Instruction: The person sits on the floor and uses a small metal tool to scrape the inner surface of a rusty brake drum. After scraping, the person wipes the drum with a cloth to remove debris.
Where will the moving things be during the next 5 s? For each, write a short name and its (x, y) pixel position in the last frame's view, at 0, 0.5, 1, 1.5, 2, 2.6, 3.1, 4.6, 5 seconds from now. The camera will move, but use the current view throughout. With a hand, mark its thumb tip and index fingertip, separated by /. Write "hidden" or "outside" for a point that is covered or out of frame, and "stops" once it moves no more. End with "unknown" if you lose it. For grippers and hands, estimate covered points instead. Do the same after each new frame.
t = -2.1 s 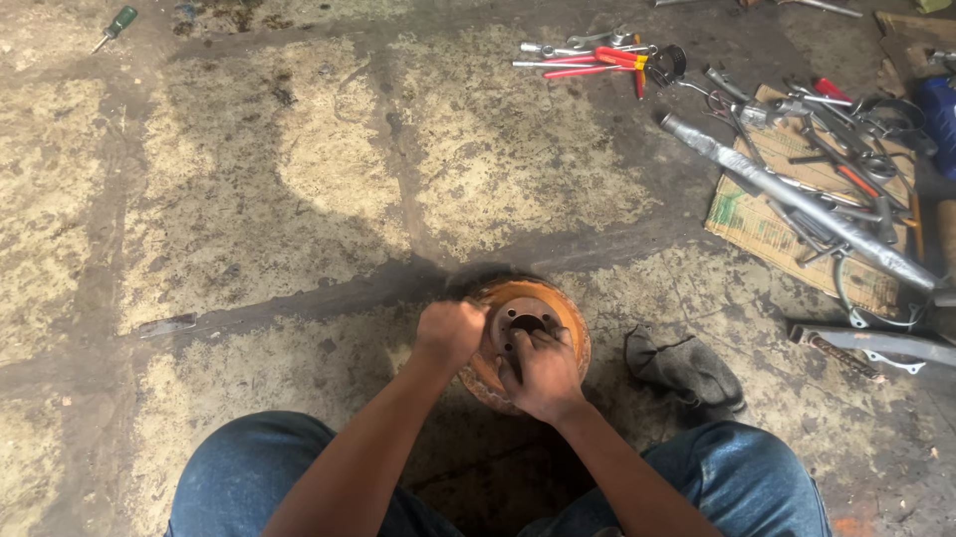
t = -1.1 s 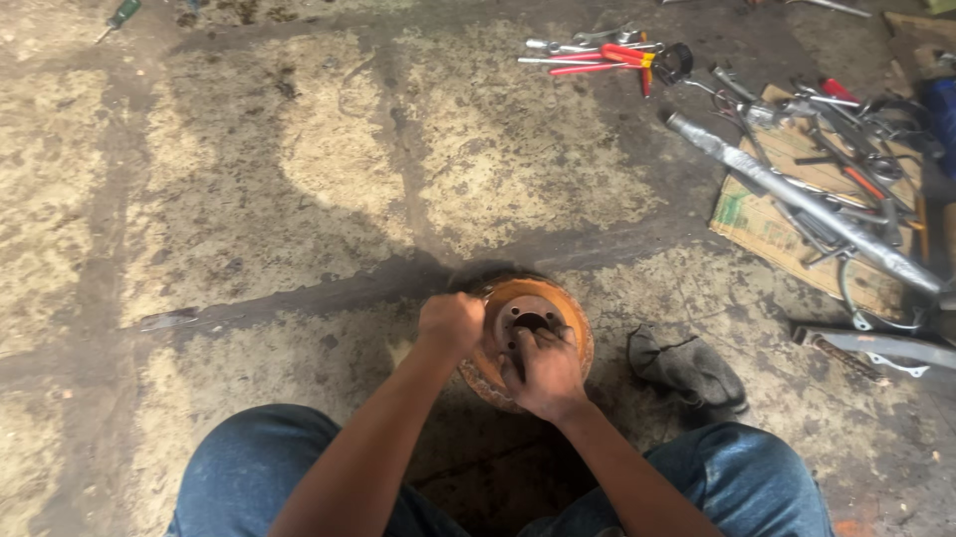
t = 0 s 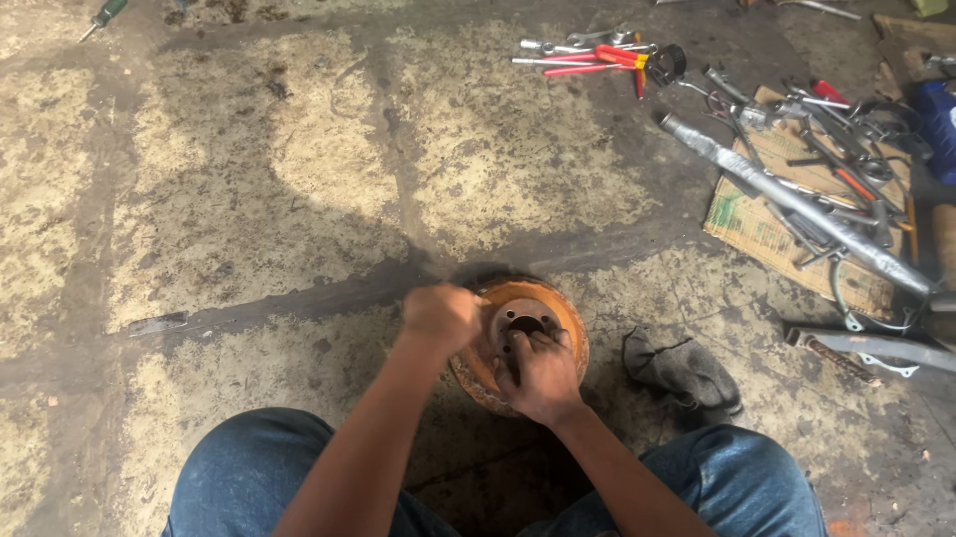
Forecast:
small metal scraper tool: (480, 295) (455, 308) (463, 315) (474, 312) (474, 315) (479, 317) (478, 310) (478, 316) (488, 313)
left hand: (470, 313)/(454, 325) (453, 331)/(440, 332) (461, 337)/(455, 332) (470, 326)/(464, 319) (474, 329)/(457, 337) (478, 318)/(464, 330) (477, 320)/(465, 319) (477, 314)/(464, 324) (486, 323)/(472, 331)
right hand: (503, 363)/(516, 338) (484, 356)/(514, 335) (492, 389)/(506, 342) (488, 383)/(505, 352) (489, 391)/(506, 352) (487, 390)/(503, 351) (483, 388)/(505, 344) (486, 390)/(504, 349) (479, 391)/(502, 362)

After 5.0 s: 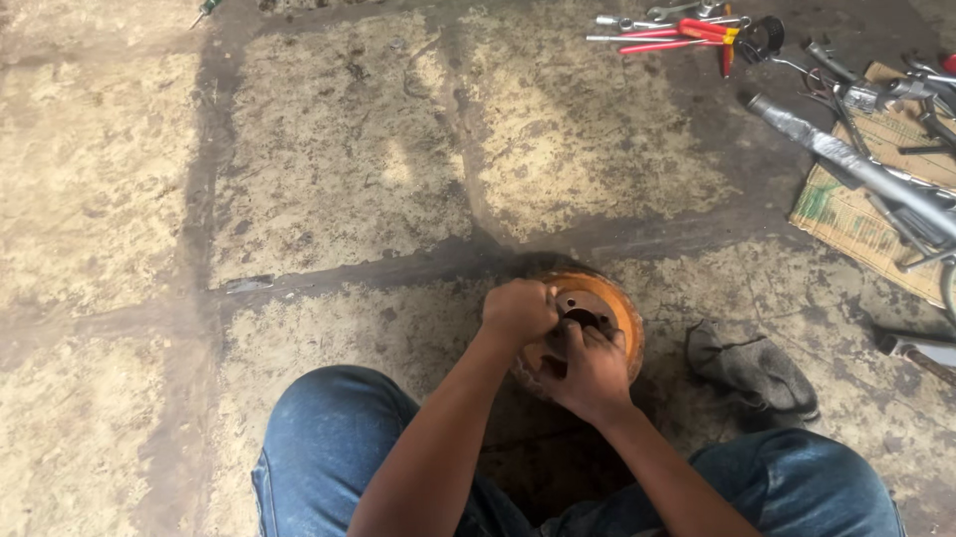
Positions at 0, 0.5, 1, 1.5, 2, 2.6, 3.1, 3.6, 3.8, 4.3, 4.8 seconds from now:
small metal scraper tool: (553, 292) (541, 293) (543, 291) (546, 295) (545, 294) (536, 274) (523, 293) (531, 296) (533, 298) (535, 296) (543, 304)
left hand: (550, 301)/(536, 309) (542, 293)/(528, 303) (546, 290)/(531, 302) (541, 296)/(526, 304) (541, 296)/(527, 306) (522, 290)/(532, 270) (511, 314)/(502, 311) (524, 298)/(504, 307) (529, 299)/(514, 304) (531, 311)/(518, 318) (533, 316)/(521, 323)

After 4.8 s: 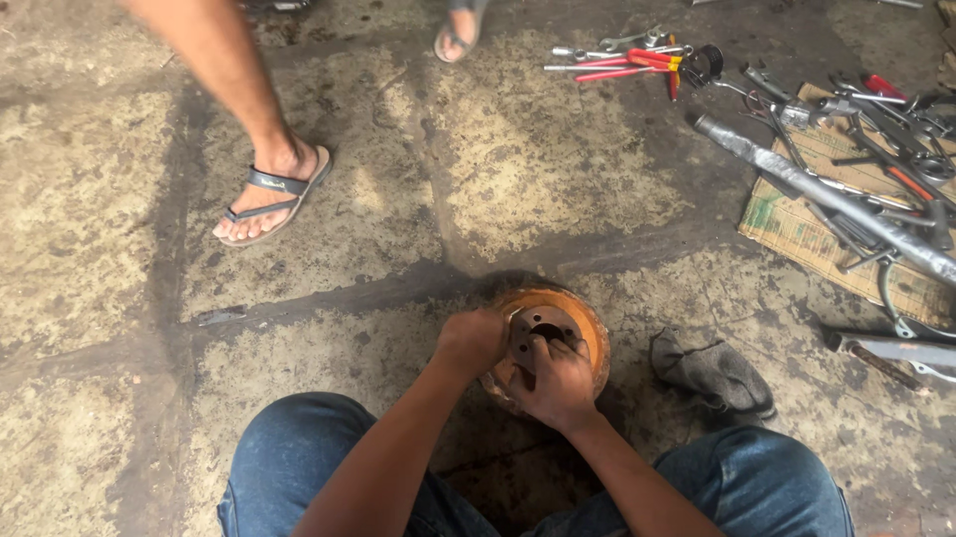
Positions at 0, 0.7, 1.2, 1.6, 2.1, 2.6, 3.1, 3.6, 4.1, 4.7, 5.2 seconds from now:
rusty brake drum: (542, 349) (546, 339) (541, 345) (539, 347) (536, 348) (541, 345) (540, 346) (541, 347) (539, 345) (566, 340) (555, 345)
small metal scraper tool: (511, 316) (504, 305) (499, 309) (499, 314) (500, 313) (509, 314) (509, 309) (538, 322) (515, 307) (530, 302) (520, 306)
left hand: (502, 329)/(491, 336) (497, 319)/(488, 327) (497, 314)/(483, 330) (492, 321)/(483, 333) (486, 329)/(482, 335) (506, 317)/(491, 334) (502, 317)/(491, 328) (530, 322)/(513, 331) (511, 304)/(494, 321) (526, 303)/(506, 315) (516, 307)/(499, 318)

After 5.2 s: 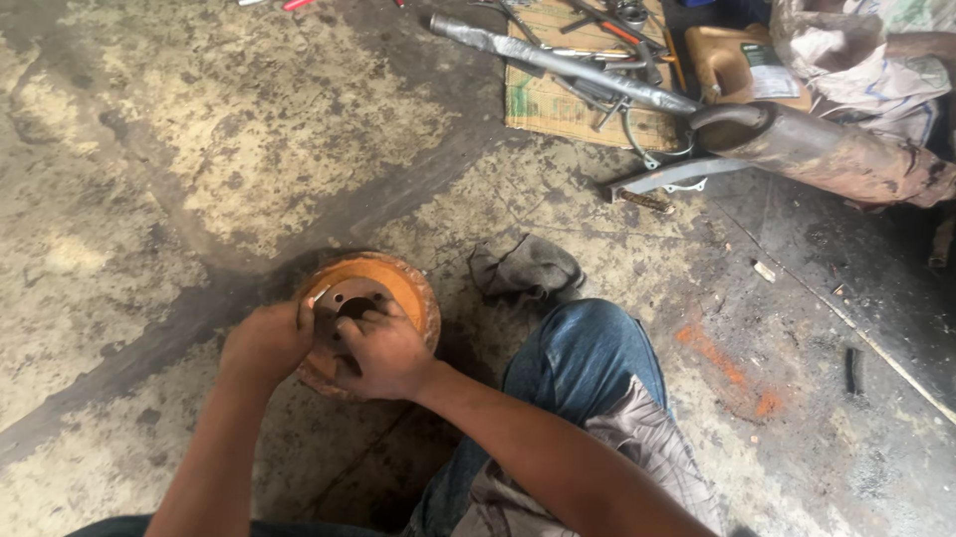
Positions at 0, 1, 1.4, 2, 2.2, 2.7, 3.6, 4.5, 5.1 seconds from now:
rusty brake drum: (364, 324) (351, 326) (350, 326) (349, 327) (347, 326) (344, 326) (344, 326) (343, 324) (357, 314)
small metal scraper tool: (314, 300) (294, 312) stops
left hand: (307, 304)/(298, 323) (290, 320)/(287, 340) (292, 319)/(289, 340) (296, 326)/(294, 347) (301, 327)/(294, 340) (295, 326)/(295, 351) (294, 339)/(292, 347) (307, 344)/(299, 354) (313, 330)/(296, 354)
right hand: (341, 365)/(348, 335) (333, 362)/(329, 328) (336, 365)/(332, 324) (335, 368)/(332, 328) (336, 367)/(332, 328) (326, 368)/(329, 326) (326, 362)/(328, 323) (326, 367)/(331, 328) (335, 363)/(347, 323)

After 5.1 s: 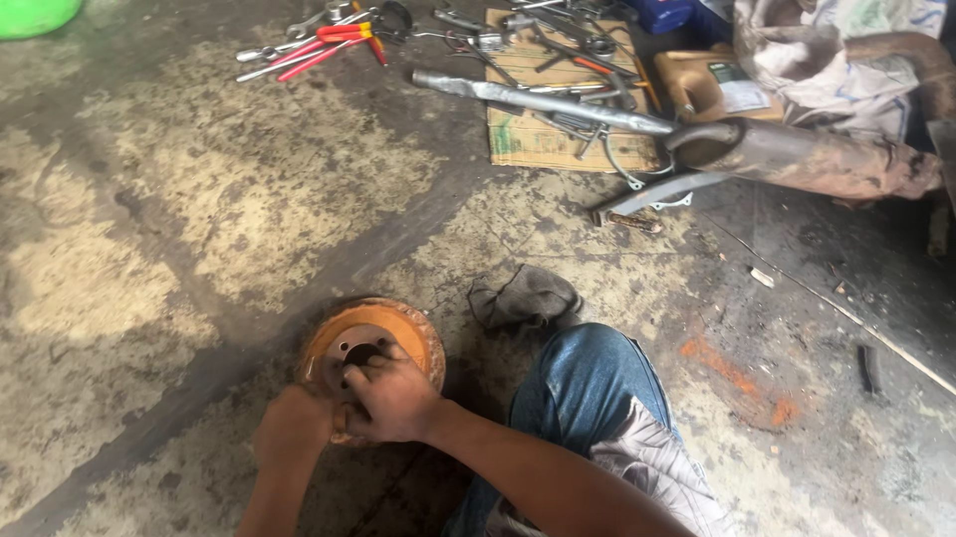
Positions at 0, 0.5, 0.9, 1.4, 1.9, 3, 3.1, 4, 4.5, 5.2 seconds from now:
left hand: (327, 386)/(311, 411) (317, 392)/(309, 401) (326, 399)/(313, 414) (311, 400)/(303, 411) (333, 404)/(327, 404) (316, 390)/(307, 416) (311, 399)/(301, 413) (319, 398)/(303, 408) (314, 402)/(304, 408) (292, 392)/(292, 404)
right hand: (349, 420)/(360, 378) (348, 415)/(360, 380) (349, 413)/(356, 380) (341, 412)/(346, 379) stops

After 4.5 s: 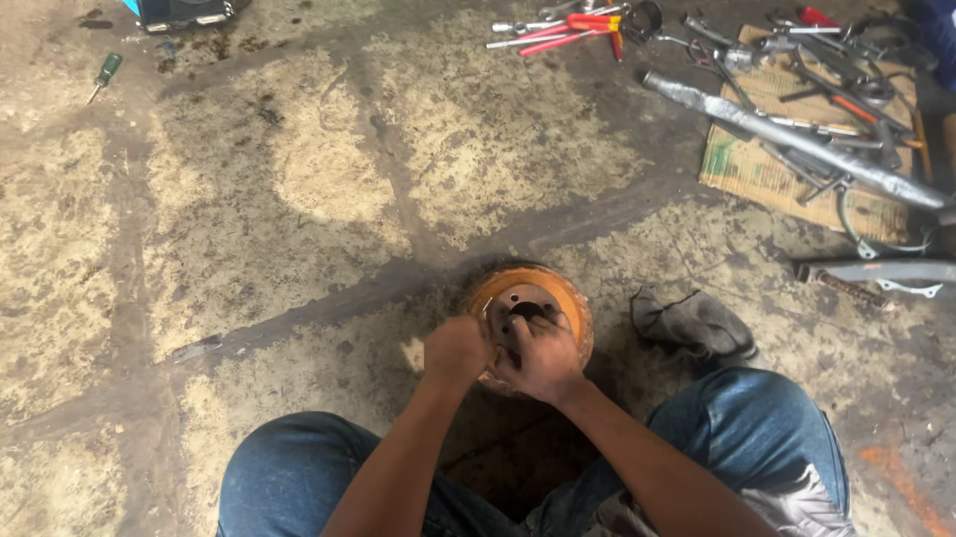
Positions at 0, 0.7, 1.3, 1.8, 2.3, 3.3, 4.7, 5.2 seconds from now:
small metal scraper tool: (484, 310) (474, 305) (473, 309) (485, 312) (478, 310) (468, 290) (463, 323) (472, 329)
left hand: (482, 337)/(472, 339) (469, 322)/(464, 332) (474, 315)/(463, 343) (482, 334)/(469, 342) (480, 334)/(468, 340) (462, 304)/(456, 317) (463, 343)/(458, 347) (481, 359)/(469, 358)
right hand: (502, 354)/(514, 326) (505, 354)/(516, 323) (503, 354)/(514, 324) (505, 354)/(515, 324) (501, 354)/(512, 323) (499, 361)/(509, 327) (531, 344)/(517, 318) (530, 338)/(517, 319)

